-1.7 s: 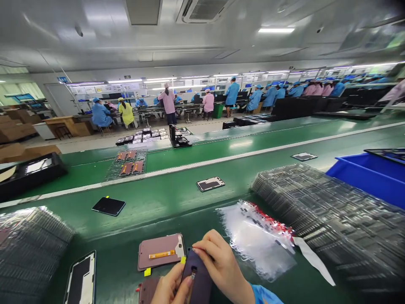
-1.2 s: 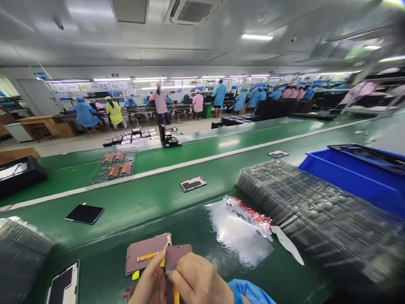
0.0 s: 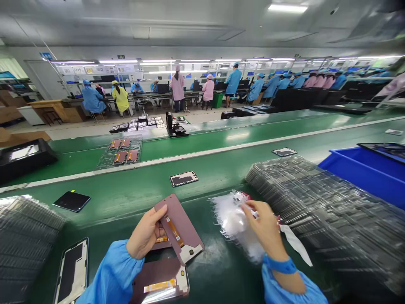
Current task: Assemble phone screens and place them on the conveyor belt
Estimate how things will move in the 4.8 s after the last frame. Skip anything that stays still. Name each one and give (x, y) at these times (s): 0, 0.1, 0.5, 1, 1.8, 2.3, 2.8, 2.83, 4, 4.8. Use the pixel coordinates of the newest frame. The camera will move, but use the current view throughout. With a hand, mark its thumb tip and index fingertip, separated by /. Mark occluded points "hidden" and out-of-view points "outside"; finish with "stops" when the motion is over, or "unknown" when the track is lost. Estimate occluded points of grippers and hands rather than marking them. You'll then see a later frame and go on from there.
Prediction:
phone screen with mauve back and flex cable: (179, 229) (194, 230) (222, 228) (229, 226) (183, 260) (176, 272) (169, 272) (169, 272) (173, 268) (175, 251)
blue-edged phone frame: (184, 178) (184, 178) (184, 178) (170, 178) (158, 276) (149, 270) (143, 271) (142, 271) (152, 266) (166, 252)
left hand: (171, 207)/(174, 208) (183, 208)/(186, 212) (184, 188)/(183, 188) (159, 179)/(154, 173) (156, 288)/(163, 229) (174, 299)/(173, 233) (176, 303)/(173, 234) (175, 303)/(173, 234) outside/(173, 237) (159, 240)/(169, 230)
right hand: (240, 208)/(240, 211) (233, 215)/(221, 225) (223, 208)/(198, 220) (222, 206)/(200, 213) (205, 290)/(193, 244) (187, 302)/(179, 256) (184, 303)/(177, 257) (183, 303)/(177, 257) outside/(174, 261) (184, 286)/(184, 232)

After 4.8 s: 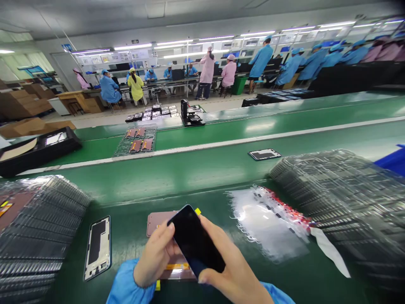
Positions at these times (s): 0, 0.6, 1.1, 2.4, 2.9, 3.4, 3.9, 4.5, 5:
phone screen with mauve back and flex cable: (196, 242) (188, 219) (188, 215) (109, 191) stops
blue-edged phone frame: (192, 246) (187, 220) (188, 216) (109, 193) stops
phone screen with mauve back and flex cable: hidden hidden hidden outside (99, 190) (199, 245) (203, 252) (196, 241) (182, 219)
clear protective film with red tab: hidden hidden hidden hidden hidden (198, 247) (204, 253) (196, 244) (241, 219)
left hand: (174, 226)/(184, 218) (193, 252)/(196, 251) (192, 246)/(185, 263) unknown
right hand: (200, 273)/(201, 221) (214, 236)/(202, 235) (214, 234)/(200, 230) unknown

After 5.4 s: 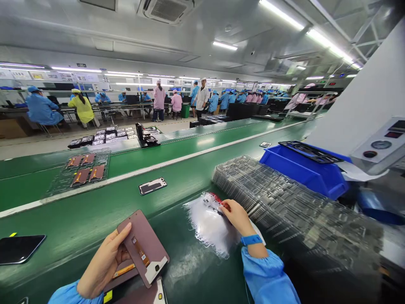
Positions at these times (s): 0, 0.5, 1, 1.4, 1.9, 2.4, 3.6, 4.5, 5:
phone screen with mauve back and flex cable: (143, 247) (186, 244) (193, 233) (191, 236) (176, 272) (165, 292) (167, 293) (167, 296) (169, 296)
blue-edged phone frame: (153, 186) (153, 186) (138, 191) (121, 206) outside outside outside outside outside
left hand: (137, 226)/(139, 228) (172, 214)/(179, 230) (133, 194)/(130, 189) (112, 204)/(102, 192) outside/(134, 258) outside/(142, 262) outside/(147, 259) outside/(147, 260) outside/(146, 260)
right hand: (219, 201)/(222, 204) (195, 219)/(167, 247) (196, 212)/(175, 225) (194, 218)/(177, 220) outside/(170, 254) outside/(158, 277) outside/(154, 283) outside/(153, 285) outside/(151, 286)

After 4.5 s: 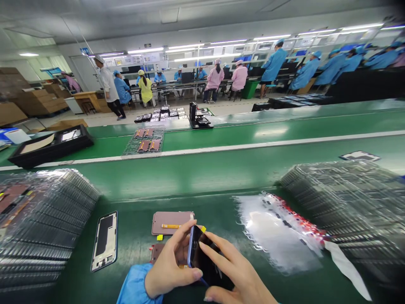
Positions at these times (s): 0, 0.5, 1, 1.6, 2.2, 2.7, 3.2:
phone screen with mauve back and flex cable: (208, 258) (210, 260) (210, 262) (206, 244) (202, 239) (213, 222) (205, 216)
blue-edged phone frame: (192, 256) (193, 256) (195, 256) (204, 247) (201, 240) (214, 223) (207, 217)
left hand: (201, 281)/(196, 224) (201, 281)/(196, 223) (202, 291)/(197, 227) (185, 223)/(193, 220) (179, 210)/(193, 214) (205, 253)/(195, 260) (197, 245)/(190, 255)
right hand: (205, 293)/(201, 244) (204, 295)/(200, 245) (205, 299)/(200, 247) (208, 270)/(209, 223) (218, 249)/(205, 250) (227, 236)/(215, 227) (221, 248)/(208, 226)

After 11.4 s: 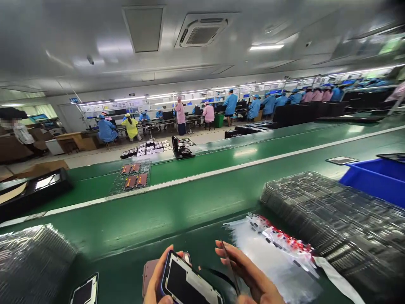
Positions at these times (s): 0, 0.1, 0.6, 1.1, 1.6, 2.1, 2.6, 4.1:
phone screen with mauve back and flex cable: (230, 270) (221, 274) (207, 287) (209, 296) (210, 298) (210, 301) outside (199, 262)
blue-edged phone frame: hidden (188, 287) (194, 294) (190, 291) (191, 292) (191, 295) (191, 300) (199, 264)
right hand: (243, 301)/(225, 248) outside/(219, 256) outside/(205, 271) outside/(200, 279) outside/(201, 281) outside/(201, 283) outside/(201, 285) (219, 282)/(205, 276)

